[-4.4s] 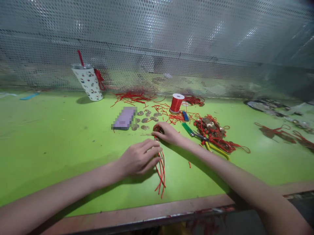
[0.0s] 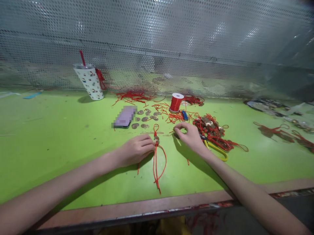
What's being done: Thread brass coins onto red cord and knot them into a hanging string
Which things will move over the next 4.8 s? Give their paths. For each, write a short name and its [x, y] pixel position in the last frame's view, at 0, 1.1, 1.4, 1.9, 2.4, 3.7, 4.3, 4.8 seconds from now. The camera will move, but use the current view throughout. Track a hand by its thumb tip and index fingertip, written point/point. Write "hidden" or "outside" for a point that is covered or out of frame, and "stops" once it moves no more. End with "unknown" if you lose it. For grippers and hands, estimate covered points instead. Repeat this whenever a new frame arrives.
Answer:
brass coin: [176, 134] [158, 137] hidden hidden hidden hidden [161, 139] [161, 141]
left hand: [154, 148]/[156, 152] [154, 152]/[155, 156] [153, 150]/[159, 157] [154, 149]/[156, 156] [158, 149]/[158, 152] [166, 149]/[164, 151] [165, 145]/[159, 148] [165, 145]/[160, 149]
right hand: [176, 129]/[175, 131] [164, 140]/[159, 140] [161, 143]/[159, 144] [162, 143]/[160, 145] [161, 143]/[159, 145] [161, 144]/[159, 145] [161, 140]/[159, 141] [165, 134]/[163, 135]

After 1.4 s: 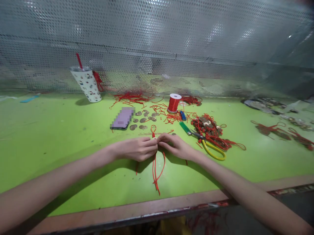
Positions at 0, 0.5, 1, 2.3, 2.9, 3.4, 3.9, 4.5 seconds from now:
left hand: [152, 151]/[158, 157] [153, 150]/[155, 157] [156, 150]/[157, 153] [164, 149]/[162, 151] [163, 146]/[158, 149] [162, 145]/[158, 150] [163, 146]/[157, 151] [162, 145]/[158, 148]
right hand: [160, 144]/[157, 145] [160, 144]/[158, 146] [159, 143]/[158, 145] [160, 145]/[157, 146] [160, 141]/[157, 142] [163, 135]/[161, 136] [161, 139]/[160, 139] [162, 140]/[158, 140]

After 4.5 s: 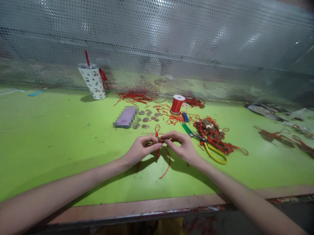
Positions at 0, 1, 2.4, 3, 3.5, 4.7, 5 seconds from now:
brass coin: [161, 140] [160, 144] hidden hidden [157, 147] stops
left hand: [164, 145]/[160, 148] [165, 149]/[162, 146] [158, 153]/[158, 153] [156, 147]/[158, 148] [152, 147]/[157, 151] [150, 146]/[152, 151] [155, 149]/[155, 149]
right hand: [164, 141]/[160, 140] [162, 142]/[161, 143] [160, 153]/[161, 155] [154, 170]/[156, 172] [162, 139]/[165, 149] [157, 159]/[164, 154] [161, 151]/[162, 153]

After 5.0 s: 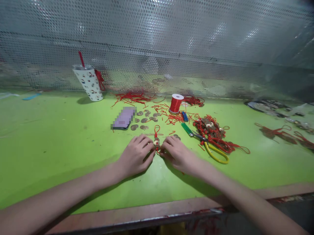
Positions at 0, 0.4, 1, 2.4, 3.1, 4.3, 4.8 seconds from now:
left hand: [154, 150]/[154, 150] [156, 151]/[160, 146] [159, 153]/[163, 152] [157, 150]/[158, 149] stops
right hand: [161, 152]/[162, 154] [163, 147]/[163, 149] [161, 143]/[163, 145] [159, 150]/[158, 144] [160, 148]/[157, 143] [159, 150]/[157, 145] [162, 155]/[164, 156]

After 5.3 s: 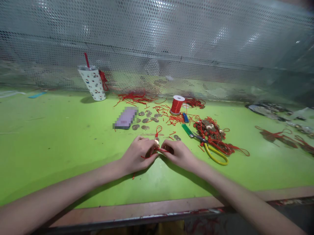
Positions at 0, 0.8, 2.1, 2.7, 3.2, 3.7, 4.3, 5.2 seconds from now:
left hand: [158, 153]/[157, 151] [157, 148]/[157, 149] [158, 148]/[159, 150] [157, 147]/[157, 152] [158, 150]/[160, 150] [165, 165]/[163, 169] [165, 161]/[163, 150] [163, 164]/[164, 144]
right hand: [161, 151]/[165, 154] [163, 146]/[167, 152] [162, 151]/[161, 152] [167, 154]/[163, 154] [160, 150]/[160, 151] [162, 140]/[162, 142] [162, 140]/[162, 141] [166, 137]/[166, 138]

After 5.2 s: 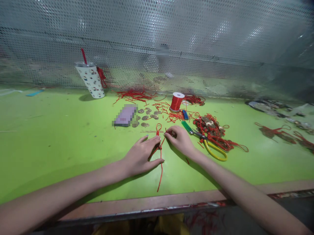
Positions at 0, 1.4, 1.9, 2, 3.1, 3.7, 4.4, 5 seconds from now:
left hand: [163, 161]/[164, 141] [156, 148]/[154, 150] [157, 150]/[154, 152] [157, 149]/[153, 152] [158, 154]/[157, 148] [158, 149]/[157, 151] [158, 142]/[154, 142] [157, 139]/[155, 140]
right hand: [166, 134]/[166, 135] [151, 165]/[149, 163] [155, 161]/[160, 160] [156, 159]/[160, 159] [161, 150]/[159, 152] [159, 151]/[159, 153] [159, 153]/[157, 153] [153, 167]/[152, 168]

